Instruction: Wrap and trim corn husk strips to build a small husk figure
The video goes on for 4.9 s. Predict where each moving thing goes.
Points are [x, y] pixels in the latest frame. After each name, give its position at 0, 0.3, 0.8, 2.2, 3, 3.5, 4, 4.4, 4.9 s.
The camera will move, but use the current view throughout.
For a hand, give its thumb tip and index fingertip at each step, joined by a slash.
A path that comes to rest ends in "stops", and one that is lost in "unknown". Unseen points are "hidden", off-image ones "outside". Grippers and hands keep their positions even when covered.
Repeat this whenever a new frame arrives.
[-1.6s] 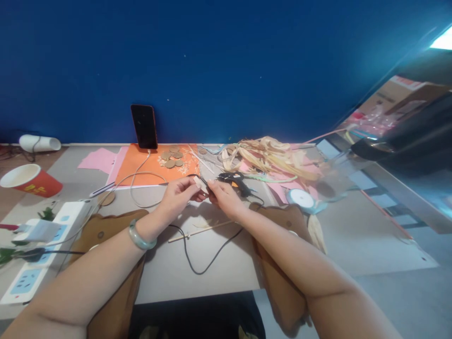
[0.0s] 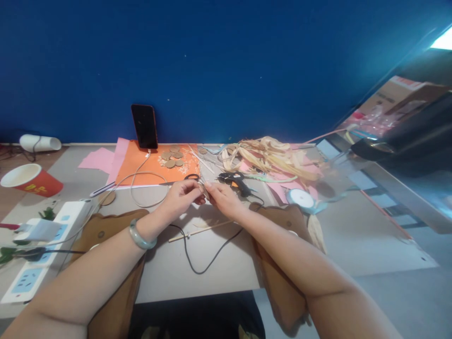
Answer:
small dark thread snips: [203, 185] [203, 185] [205, 184] [204, 185] [204, 184] [212, 177] [212, 176] [212, 177] [210, 184]
small corn husk piece: [202, 187] [202, 187] [202, 188] [202, 190] [203, 190] [205, 216] [200, 223] stops
left hand: [206, 190]/[203, 195] [208, 189]/[202, 196] [206, 186]/[202, 196] [205, 186]/[202, 194] [204, 184]/[202, 191] [205, 215]/[195, 221] [184, 196]/[185, 198] [182, 196]/[184, 196] [196, 192]/[191, 186]
right hand: [206, 181]/[211, 200] [204, 183]/[213, 200] [207, 178]/[212, 199] [206, 180]/[211, 199] [207, 180]/[211, 199] [215, 172]/[213, 189] [216, 172]/[213, 189] [215, 172]/[213, 189] [200, 190]/[204, 192]

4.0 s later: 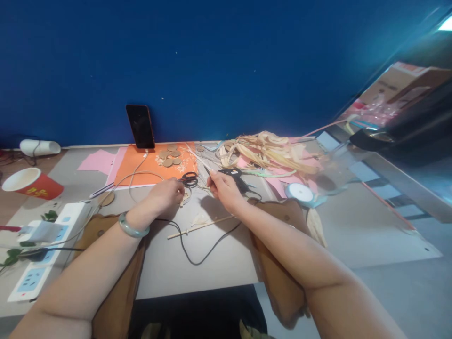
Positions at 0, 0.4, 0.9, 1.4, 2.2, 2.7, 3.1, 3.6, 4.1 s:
small dark thread snips: [208, 173] [208, 174] [207, 181] [208, 180] [212, 179] [211, 179] [201, 182] stops
left hand: [182, 194]/[183, 196] [181, 194]/[182, 194] [193, 189]/[188, 184] [203, 189]/[197, 191] [202, 186]/[197, 190] [204, 191]/[199, 193] [200, 182]/[195, 184] stops
right hand: [211, 169]/[210, 186] [210, 168]/[210, 186] [197, 187]/[201, 189] [199, 186]/[203, 189] [200, 183]/[205, 187] [200, 183]/[207, 186] [204, 177]/[205, 190] [202, 179]/[205, 193] [202, 180]/[206, 194]

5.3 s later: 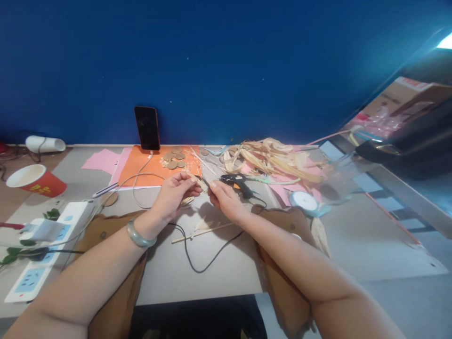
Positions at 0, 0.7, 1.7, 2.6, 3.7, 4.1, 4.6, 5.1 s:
left hand: [199, 178]/[192, 180] [199, 177]/[192, 179] [198, 177]/[192, 179] [198, 176]/[190, 178] [199, 179]/[192, 180] [199, 179]/[192, 181] [206, 190]/[201, 182] [203, 188]/[199, 178]
right hand: [210, 181]/[211, 195] [209, 180]/[210, 196] [208, 182]/[209, 196] [211, 179]/[211, 194] [209, 182]/[210, 195] [207, 183]/[210, 196] [204, 189]/[210, 189] [204, 190]/[209, 194]

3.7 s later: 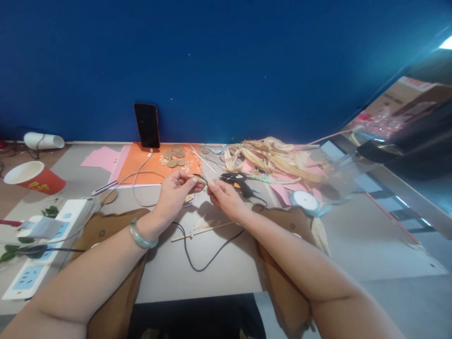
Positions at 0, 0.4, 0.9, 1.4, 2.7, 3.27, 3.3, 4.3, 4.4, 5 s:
small dark thread snips: [206, 183] [205, 183] [216, 182] [215, 183] [205, 183] [204, 183] [204, 183] [208, 187] stops
small corn husk piece: [199, 180] [199, 180] [203, 189] [203, 188] [194, 178] [193, 177] [193, 177] [203, 188] stops
left hand: [199, 177]/[192, 179] [200, 177]/[192, 179] [206, 188]/[201, 181] [204, 187]/[199, 177] [200, 178]/[195, 182] [200, 178]/[194, 183] [200, 178]/[194, 183] [209, 187]/[203, 191] [210, 189]/[203, 193] [210, 190]/[203, 195]
right hand: [210, 180]/[211, 194] [208, 182]/[211, 195] [205, 188]/[210, 188] [204, 189]/[209, 193] [209, 180]/[208, 196] [208, 181]/[208, 196] [208, 181]/[208, 196] [210, 180]/[215, 197] [209, 182]/[214, 199] [207, 183]/[209, 202]

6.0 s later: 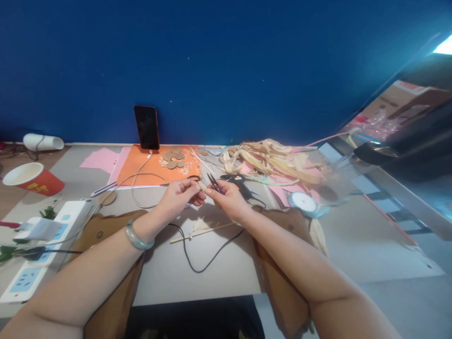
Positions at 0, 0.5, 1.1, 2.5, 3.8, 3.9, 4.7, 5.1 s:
small dark thread snips: [214, 184] [215, 184] [215, 184] [205, 186] [218, 176] [218, 175] [218, 181] [215, 184]
small corn husk piece: [202, 187] [203, 188] [203, 190] [198, 184] [203, 225] [203, 225] [203, 225] hidden
left hand: [205, 185]/[202, 192] [205, 187]/[200, 189] [205, 190]/[200, 191] [203, 184]/[199, 188] [187, 201]/[187, 205] [178, 191]/[179, 193] [198, 188]/[194, 189] [208, 200]/[201, 197]
right hand: [205, 188]/[209, 193] [205, 188]/[209, 193] [204, 189]/[209, 193] [208, 184]/[211, 199] [221, 171]/[217, 186] [222, 171]/[217, 186] [208, 182]/[212, 187] [206, 187]/[208, 191]

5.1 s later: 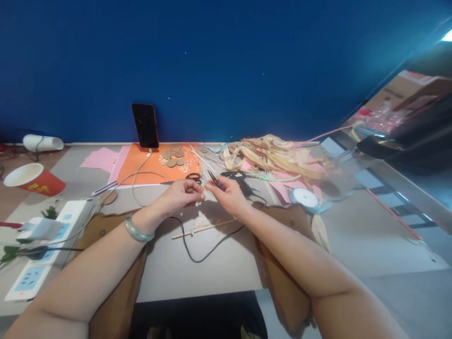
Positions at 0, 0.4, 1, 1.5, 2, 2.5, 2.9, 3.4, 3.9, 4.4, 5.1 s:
small dark thread snips: [215, 181] [215, 184] [205, 186] [203, 185] [206, 183] [217, 184] [217, 183] [203, 184] stops
small corn husk piece: [204, 191] [203, 194] [204, 191] [204, 193] [206, 192] [202, 190] [198, 182] [190, 178] stops
left hand: [208, 198]/[202, 195] [210, 197]/[206, 201] [206, 186]/[199, 189] [207, 188]/[200, 192] [207, 188]/[201, 192] [206, 191]/[200, 192] [204, 183]/[199, 186] [198, 178]/[194, 183] [199, 180]/[194, 186] [199, 180]/[192, 186] [198, 179]/[195, 183]
right hand: [206, 184]/[208, 189] [205, 186]/[209, 192] [207, 182]/[213, 197] [205, 184]/[210, 198] [208, 181]/[212, 196] [204, 189]/[208, 190] [205, 186]/[210, 191] [207, 182]/[207, 197] stops

